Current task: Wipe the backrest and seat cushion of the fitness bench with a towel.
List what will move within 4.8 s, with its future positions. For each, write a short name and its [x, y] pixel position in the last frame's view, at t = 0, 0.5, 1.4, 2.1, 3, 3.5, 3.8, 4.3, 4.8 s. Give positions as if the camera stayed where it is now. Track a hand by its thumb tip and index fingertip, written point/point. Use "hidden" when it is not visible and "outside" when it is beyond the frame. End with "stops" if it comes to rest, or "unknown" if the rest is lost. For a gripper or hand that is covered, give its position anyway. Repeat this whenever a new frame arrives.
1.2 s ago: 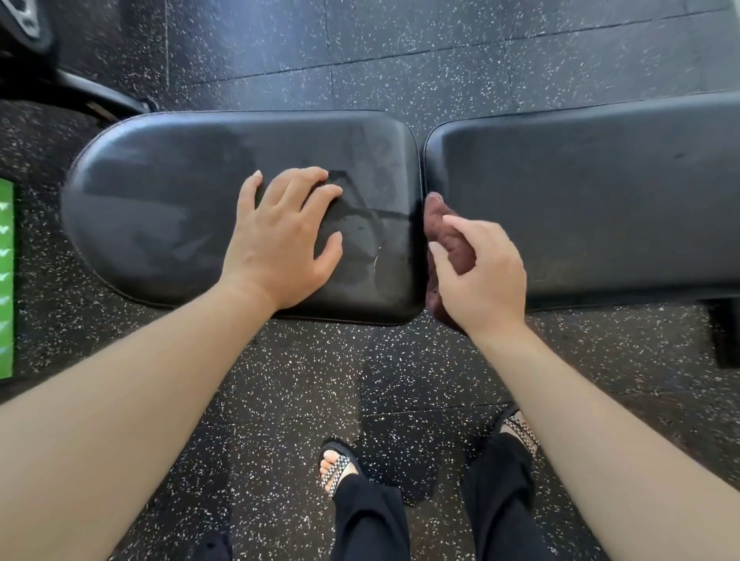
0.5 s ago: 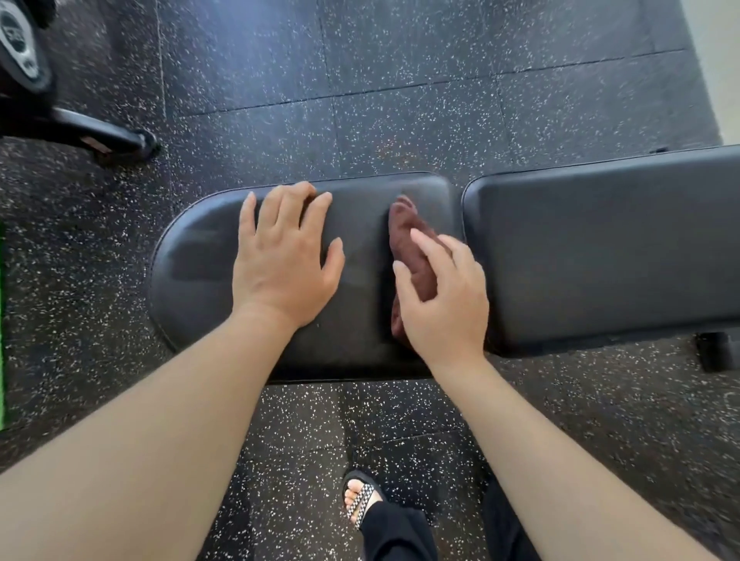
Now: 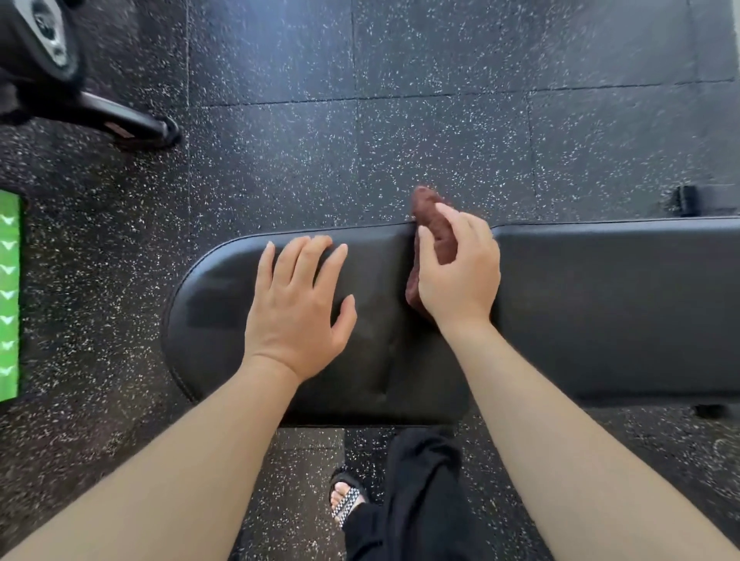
folded brown towel: [431, 249] [452, 221] [400, 229] [394, 231] [320, 329] [403, 334] [466, 343] [420, 383] [405, 410]
left hand: [345, 294]/[332, 249] [343, 294]/[331, 250] [278, 259]/[272, 232] [261, 271]/[267, 239] [207, 258]/[223, 234] [358, 257]/[372, 243] [406, 283]/[423, 270] [411, 331]/[437, 319] [412, 332]/[440, 318]
right hand: [424, 228]/[436, 207] [446, 191]/[448, 175] [388, 204]/[399, 189] [385, 197]/[395, 184] [309, 323]/[331, 301] [398, 327]/[418, 310] [474, 326]/[495, 318] [430, 369]/[463, 376] [410, 399]/[440, 411]

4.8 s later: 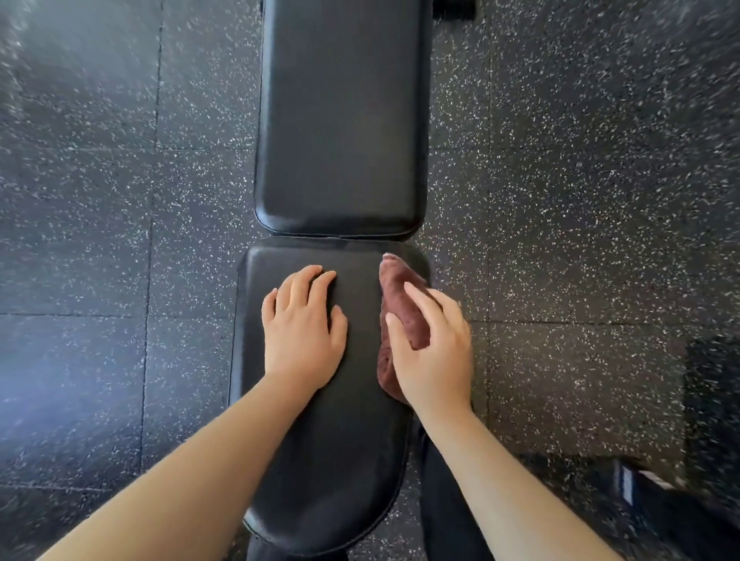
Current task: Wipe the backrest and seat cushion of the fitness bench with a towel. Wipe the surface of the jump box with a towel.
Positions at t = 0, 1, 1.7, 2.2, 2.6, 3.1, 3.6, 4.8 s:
folded brown towel: [401, 322] [362, 499] [322, 511] [301, 538] outside outside outside outside
left hand: [334, 307]/[328, 276] [320, 389]/[331, 349] [281, 439]/[320, 396] [283, 429]/[321, 395] [277, 456]/[316, 420] outside outside outside
right hand: [391, 316]/[405, 289] [355, 487]/[390, 462] [314, 488]/[356, 490] [293, 523]/[334, 535] [262, 560]/outside outside outside outside

